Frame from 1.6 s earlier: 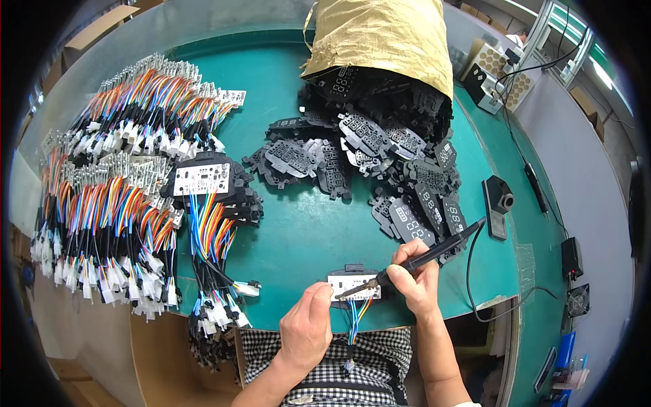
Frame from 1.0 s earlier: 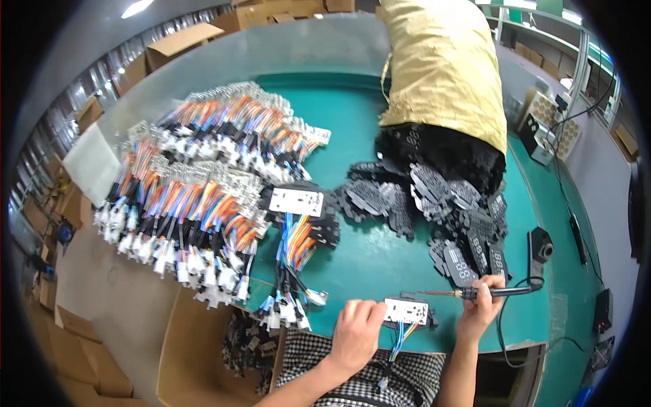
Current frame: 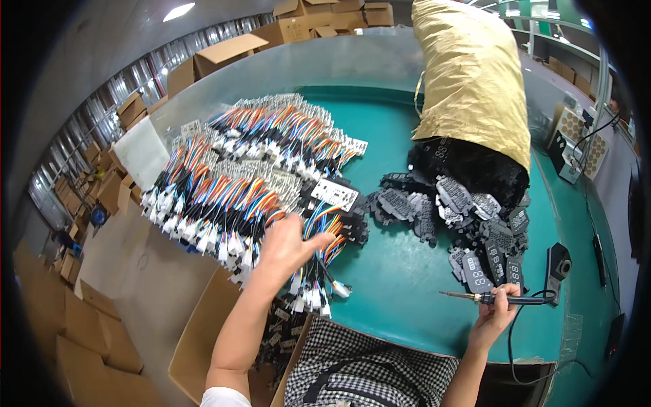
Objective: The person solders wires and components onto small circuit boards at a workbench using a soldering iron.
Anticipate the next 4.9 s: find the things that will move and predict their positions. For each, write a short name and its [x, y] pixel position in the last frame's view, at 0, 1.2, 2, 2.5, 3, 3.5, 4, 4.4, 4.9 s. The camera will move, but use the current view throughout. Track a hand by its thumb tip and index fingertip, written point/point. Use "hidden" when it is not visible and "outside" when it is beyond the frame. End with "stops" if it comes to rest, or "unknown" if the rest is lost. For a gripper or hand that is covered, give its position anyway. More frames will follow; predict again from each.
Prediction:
black soldering iron: [492, 298] [507, 284] [541, 280] [526, 285] [527, 294] [536, 301] [524, 304] [492, 304] [481, 304]
wired circuit board on black panel: [334, 194] [280, 354] [251, 360] hidden hidden hidden hidden hidden hidden
stack of wired display assemblies: [331, 214] [274, 351] [251, 368] [261, 357] hidden hidden hidden hidden hidden
black plastic display panel: [475, 273] [475, 273] [475, 273] [475, 273] [475, 273] [471, 273] [427, 307] stops
left hand: [330, 237]/[300, 229] [249, 363]/[249, 356] [248, 388]/[245, 384] [278, 381]/[270, 374] [325, 355]/[322, 353] [461, 288]/[470, 273] [433, 295]/[457, 292] [404, 325]/[407, 294] [399, 325]/[408, 291]
right hand: [503, 289]/[503, 291] [521, 273]/[515, 275] [551, 272]/[544, 268] [536, 279]/[529, 278] [543, 283]/[537, 290] [550, 295]/[542, 299] [538, 293]/[533, 298] [482, 300]/[491, 298] [467, 302]/[476, 300]

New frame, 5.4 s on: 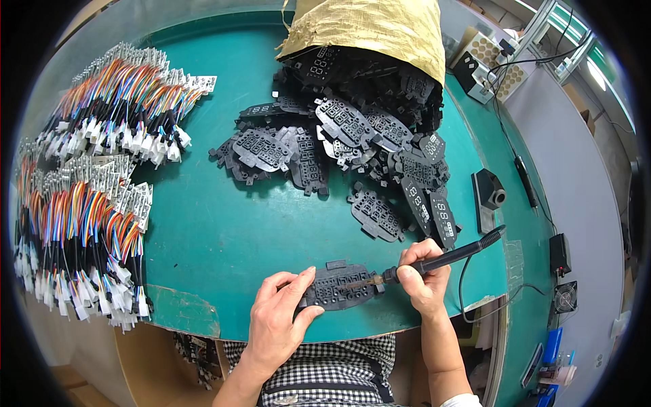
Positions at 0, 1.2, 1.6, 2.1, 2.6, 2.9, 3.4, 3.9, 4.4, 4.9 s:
black soldering iron: [415, 269] [427, 262] [448, 253] [438, 248] [438, 251] [445, 250] stops
white circuit board with colored wires: hidden hidden hidden [74, 168] [38, 168] hidden [346, 288] [345, 284] [341, 285] [338, 285]
left hand: [314, 311]/[311, 272] [323, 305]/[316, 270] [120, 247]/[96, 209] [73, 187]/[73, 164] [42, 178]/[34, 165] unknown
right hand: [396, 269]/[406, 264] [417, 255]/[425, 256] [454, 238]/[454, 240] [445, 232]/[446, 232] [443, 236]/[444, 236] [451, 234]/[451, 237] [445, 234]/[445, 241] [449, 238]/[448, 243] stops

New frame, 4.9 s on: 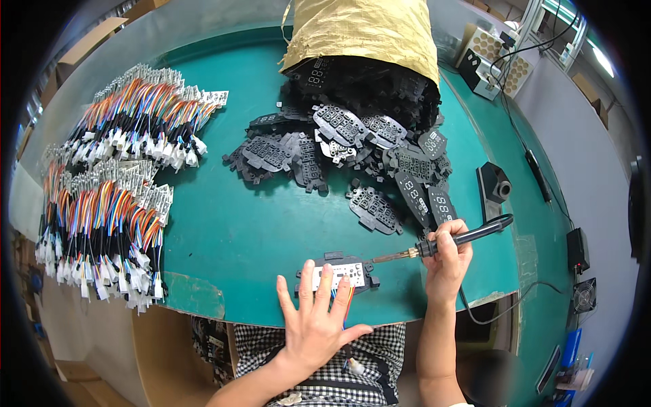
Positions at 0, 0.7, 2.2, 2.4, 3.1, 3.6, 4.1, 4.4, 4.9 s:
black soldering iron: [440, 244] [441, 251] [419, 264] [420, 264] [419, 266] [418, 266] [418, 267] [429, 263] [409, 244]
left hand: [369, 328]/[342, 283] [345, 334]/[336, 290] [334, 314]/[337, 292] [330, 311]/[338, 291] [332, 311]/[339, 292] stops
right hand: [443, 230]/[444, 234] [444, 238]/[444, 239] [407, 264]/[418, 258] [407, 264]/[417, 258] [406, 267]/[416, 260] [405, 267]/[415, 261] [405, 268]/[416, 262] [418, 261]/[430, 254] [397, 245]/[408, 239]

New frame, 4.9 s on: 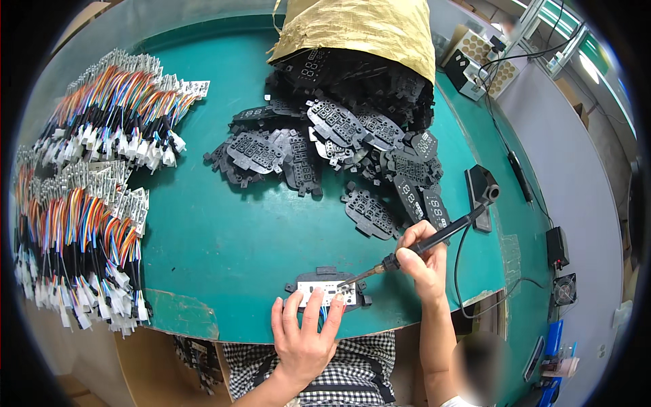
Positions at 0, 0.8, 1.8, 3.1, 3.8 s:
black soldering iron: [411, 251] [411, 251] [412, 255] [415, 262] [379, 258]
right hand: [399, 253]/[409, 246] [398, 254]/[407, 245] [397, 258]/[408, 248] [404, 259]/[418, 253] [363, 259]/[374, 252]

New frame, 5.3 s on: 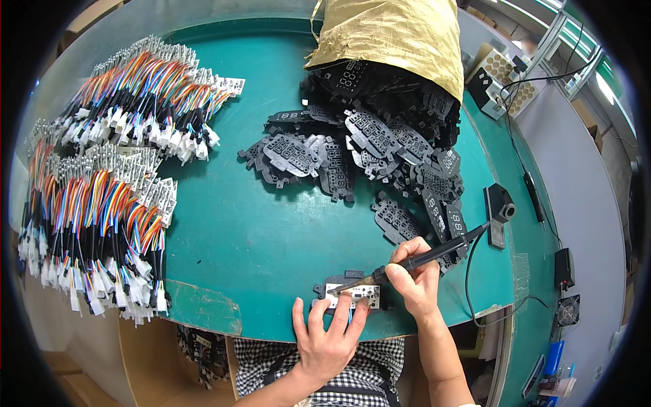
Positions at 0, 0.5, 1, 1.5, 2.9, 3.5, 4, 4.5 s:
black soldering iron: hidden [417, 268] [424, 271] [407, 276] [406, 274] [428, 272] [446, 270] [479, 268]
black plastic display panel: [352, 294] [352, 294] [352, 294] [352, 294] [352, 293] [352, 294] [355, 294] [311, 267]
white circuit board with colored wires: [352, 296] [352, 297] [353, 296] [353, 296] [352, 296] [352, 295] [356, 295] [311, 267]
left hand: [346, 330]/[362, 305] [345, 331]/[361, 305] [333, 312]/[337, 303] [320, 306]/[325, 294] [321, 306]/[325, 295] [320, 305]/[325, 295] [323, 304]/[326, 294] [267, 263]/[264, 246]

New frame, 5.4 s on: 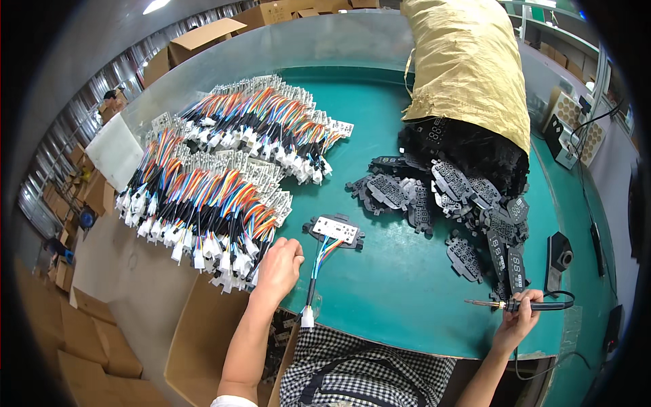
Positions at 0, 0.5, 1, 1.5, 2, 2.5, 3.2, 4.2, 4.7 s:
black soldering iron: [519, 305] [528, 297] [532, 297] [536, 297] [541, 297] [554, 307] [547, 312] [505, 298] [485, 304]
black plastic display panel: [497, 253] [497, 253] [497, 253] [497, 253] [497, 253] [497, 253] [472, 261] [424, 308] [424, 308]
left hand: [299, 259]/[296, 254] [278, 326]/[282, 323] [295, 358]/[294, 362] [316, 276]/[317, 277] [294, 369]/[294, 368] [431, 335]/[439, 322] [455, 255]/[445, 235] [400, 327]/[404, 303] [399, 328]/[405, 296]
right hand: [529, 295]/[528, 297] [537, 290]/[534, 290] [547, 282]/[537, 296] [549, 306]/[540, 316] [555, 291]/[551, 293] [564, 310]/[562, 298] [556, 312]/[554, 301] [497, 293]/[503, 292] [474, 299]/[484, 299]

